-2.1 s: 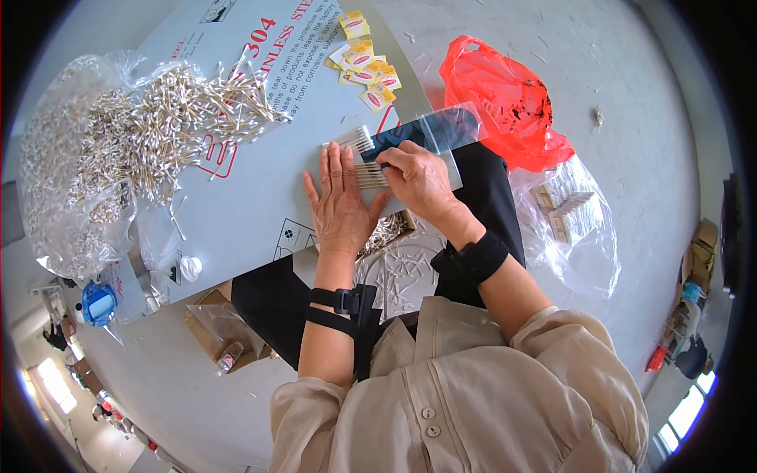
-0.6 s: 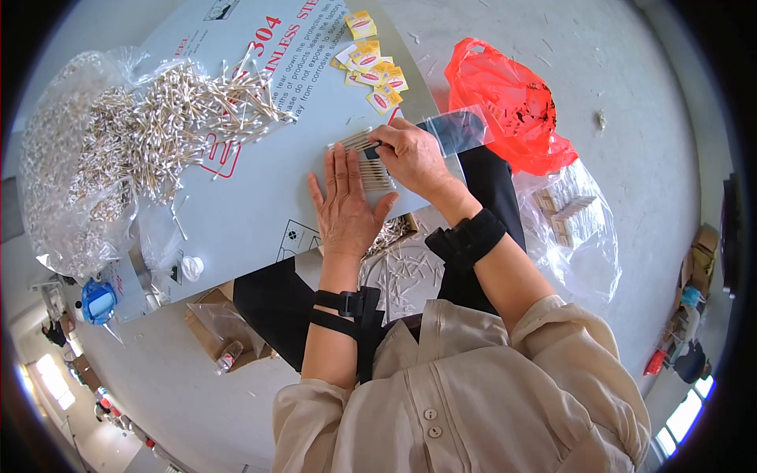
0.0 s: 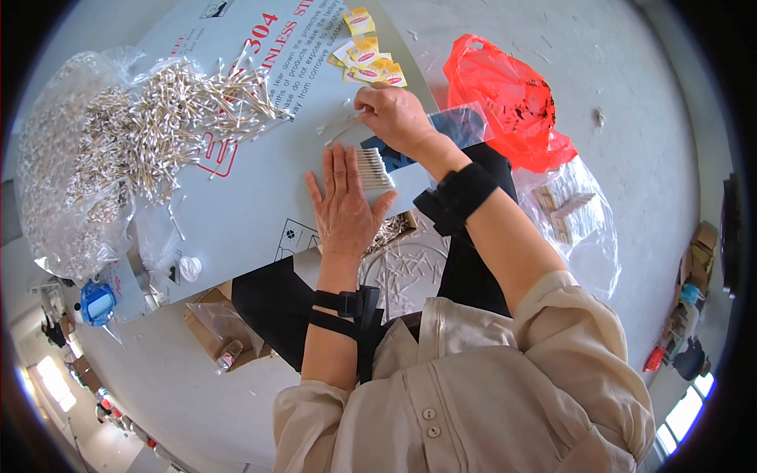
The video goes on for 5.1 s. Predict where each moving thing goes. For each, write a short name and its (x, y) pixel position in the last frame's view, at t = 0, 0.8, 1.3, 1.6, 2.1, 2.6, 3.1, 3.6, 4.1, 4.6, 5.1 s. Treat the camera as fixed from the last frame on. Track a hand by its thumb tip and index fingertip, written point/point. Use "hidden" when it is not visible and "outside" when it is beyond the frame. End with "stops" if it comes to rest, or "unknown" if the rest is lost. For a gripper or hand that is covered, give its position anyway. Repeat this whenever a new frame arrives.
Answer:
row of cotton swabs: (369, 169) (374, 153) (369, 158) (385, 151) (392, 149) (387, 151) (382, 153) (383, 153) (389, 149) (391, 149) (402, 145)
dark flat strip: (408, 144) (416, 138) (447, 127) (447, 127) (447, 127) (467, 124) (463, 121) (453, 121) (453, 119) (441, 132) (437, 132)
left hand: (391, 191)/(347, 148) (393, 171)/(354, 138) (320, 148)/(318, 126) (328, 142)/(335, 120) (389, 167)/(355, 128) (401, 180)/(370, 137) (346, 167)/(344, 161) (353, 164)/(352, 162) (360, 163)/(353, 165) (357, 159)/(351, 159) (371, 152)/(371, 148)
right hand: (363, 119)/(363, 109) (397, 156)/(390, 124) (404, 120)/(389, 106) (414, 115)/(399, 101) (443, 137)/(443, 126) (428, 154)/(430, 150) (412, 140)/(414, 140) (407, 140)/(409, 140) (406, 136)/(411, 133) (412, 134)/(416, 132) (414, 132)/(414, 131)

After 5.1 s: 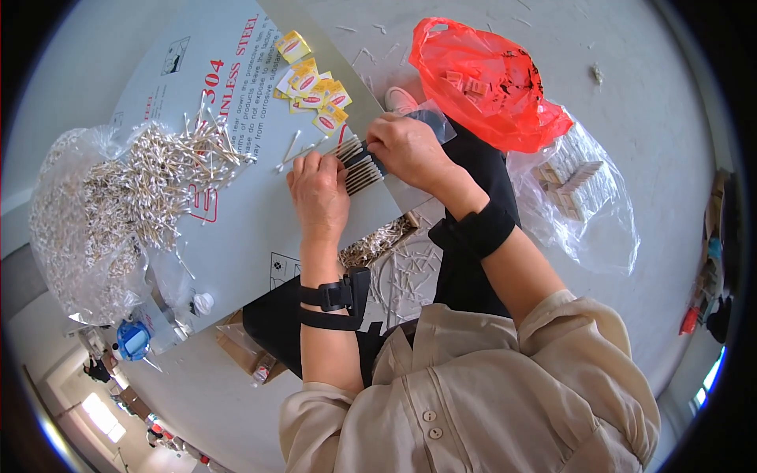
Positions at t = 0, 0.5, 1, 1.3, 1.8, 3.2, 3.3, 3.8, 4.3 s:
cotton swab: (349, 166) (350, 173) (345, 193) (362, 223) hidden hidden hidden hidden hidden
left hand: (340, 172)/(338, 169) (335, 179)/(330, 180) (342, 188)/(337, 187) (356, 224)/(354, 225) (334, 205)/(331, 204) (332, 162)/(334, 154) (334, 165)/(334, 155) (384, 187)/(342, 147) (305, 176)/(294, 148)
right hand: (375, 144)/(377, 143) (363, 171)/(359, 166) (349, 195)/(342, 190) (374, 201)/(372, 209) (385, 202)/(387, 210) (363, 199)/(354, 201) (364, 200)/(356, 202) (396, 133)/(377, 121) (375, 130)/(356, 115)

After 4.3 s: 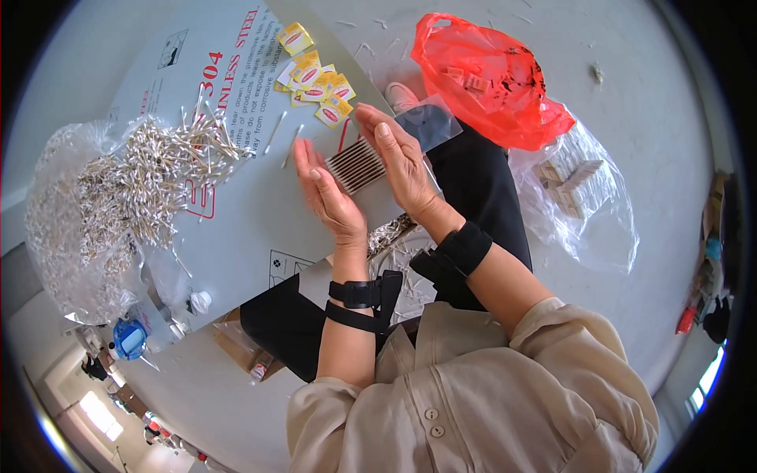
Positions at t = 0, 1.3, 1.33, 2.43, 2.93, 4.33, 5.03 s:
dark flat strip: (409, 130) (392, 141) (392, 140) (387, 136) (387, 136) (387, 141) (383, 143)
right hand: (380, 125)/(360, 110) (396, 172)/(390, 164) (396, 172)/(390, 164) (390, 161)/(386, 154) (390, 161)/(384, 151) (391, 170)/(367, 132) (400, 147)/(410, 140)

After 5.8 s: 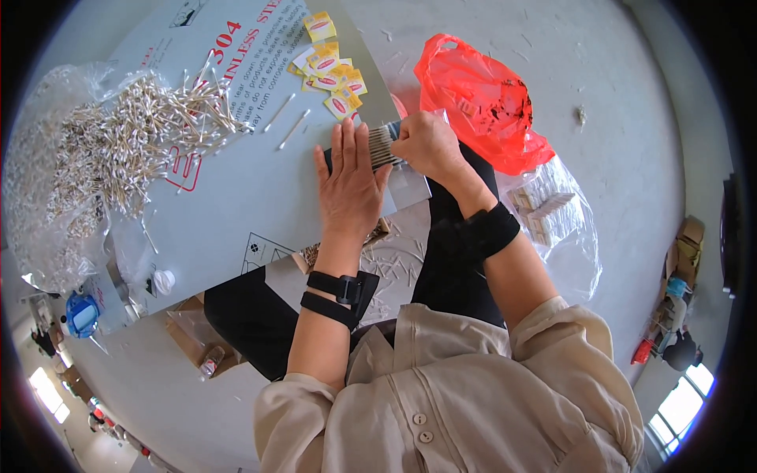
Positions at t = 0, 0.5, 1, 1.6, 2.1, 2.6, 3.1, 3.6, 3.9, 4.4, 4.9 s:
dark flat strip: (392, 134) (392, 134) (392, 134) (410, 140) stops
left hand: (387, 165)/(363, 124) (392, 161)/(365, 123) (399, 159)/(368, 120) (340, 135)/(321, 111) (351, 134)/(339, 110) (349, 134)/(336, 113) (358, 139)/(357, 135) (367, 132)/(366, 125) (346, 134)/(327, 110) (343, 125)/(335, 102) (346, 131)/(333, 106)
right hand: (399, 144)/(410, 141) (396, 145)/(404, 140) (413, 142)/(417, 142) (412, 120)/(410, 122) (403, 123)/(404, 126) (403, 125)/(407, 125) (403, 126)/(407, 126) (405, 125)/(409, 124) (404, 125)/(408, 125) (404, 128)/(405, 129) (403, 132)/(402, 131)

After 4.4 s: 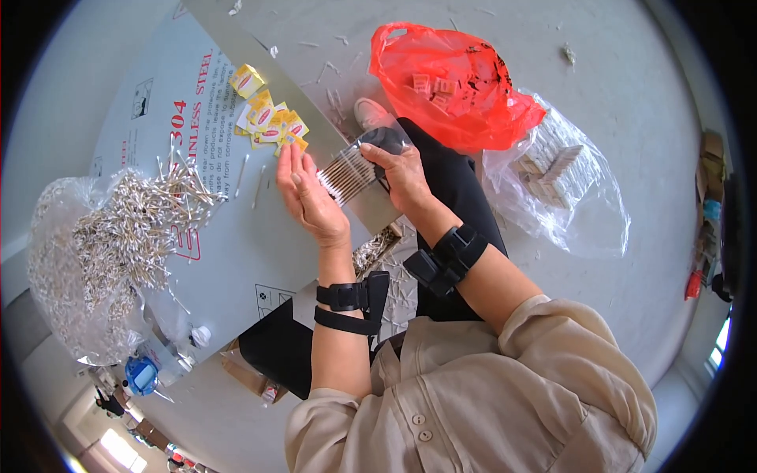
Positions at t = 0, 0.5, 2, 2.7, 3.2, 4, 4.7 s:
dark flat strip: (367, 162) (366, 161) (363, 163) (364, 163) (360, 166) (361, 165) (351, 172)
yellow paper label: (291, 144) (291, 144) (336, 181) (350, 174) (345, 176) (343, 178) (349, 174)
left hand: (293, 175)/(285, 149) (297, 180)/(285, 154) (335, 181)/(324, 181) (335, 178)/(319, 178) (291, 189)/(272, 161) (288, 186)/(275, 155) (289, 178)/(263, 169)
right hand: (362, 147)/(364, 147) (363, 152)/(363, 150) (362, 152)/(364, 148) (363, 151)/(365, 147) (363, 149)/(365, 147) (362, 148)/(363, 147) (377, 141)/(384, 132)

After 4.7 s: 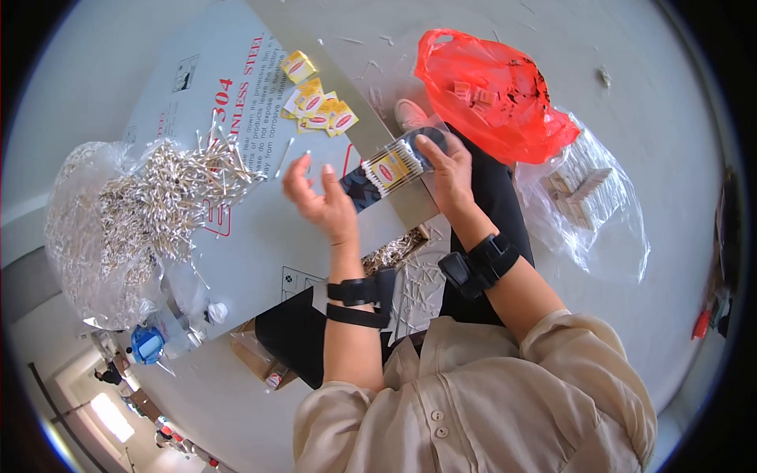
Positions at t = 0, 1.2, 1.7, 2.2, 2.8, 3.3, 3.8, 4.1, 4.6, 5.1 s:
small bunch of cotton swabs: hidden (325, 230) (304, 223) (305, 225) (310, 219) (314, 215) (319, 219) (314, 219) (320, 213) (318, 192)
left hand: (331, 166)/(305, 154) (289, 200)/(281, 198) (259, 247)/(248, 245) (255, 206)/(250, 208) (263, 232)/(256, 231) (293, 225)/(286, 223) (297, 204)/(286, 201) (252, 159)/(234, 170) (301, 208)/(290, 201) (331, 199)/(284, 177)
right hand: (419, 140)/(426, 133) (342, 225)/(336, 222) (337, 229)/(319, 204) (336, 229)/(325, 208) (339, 222)/(331, 204) (336, 215)/(332, 208) (337, 218)/(336, 214) (335, 221)/(334, 216) (339, 220)/(328, 198) (356, 207)/(335, 183)

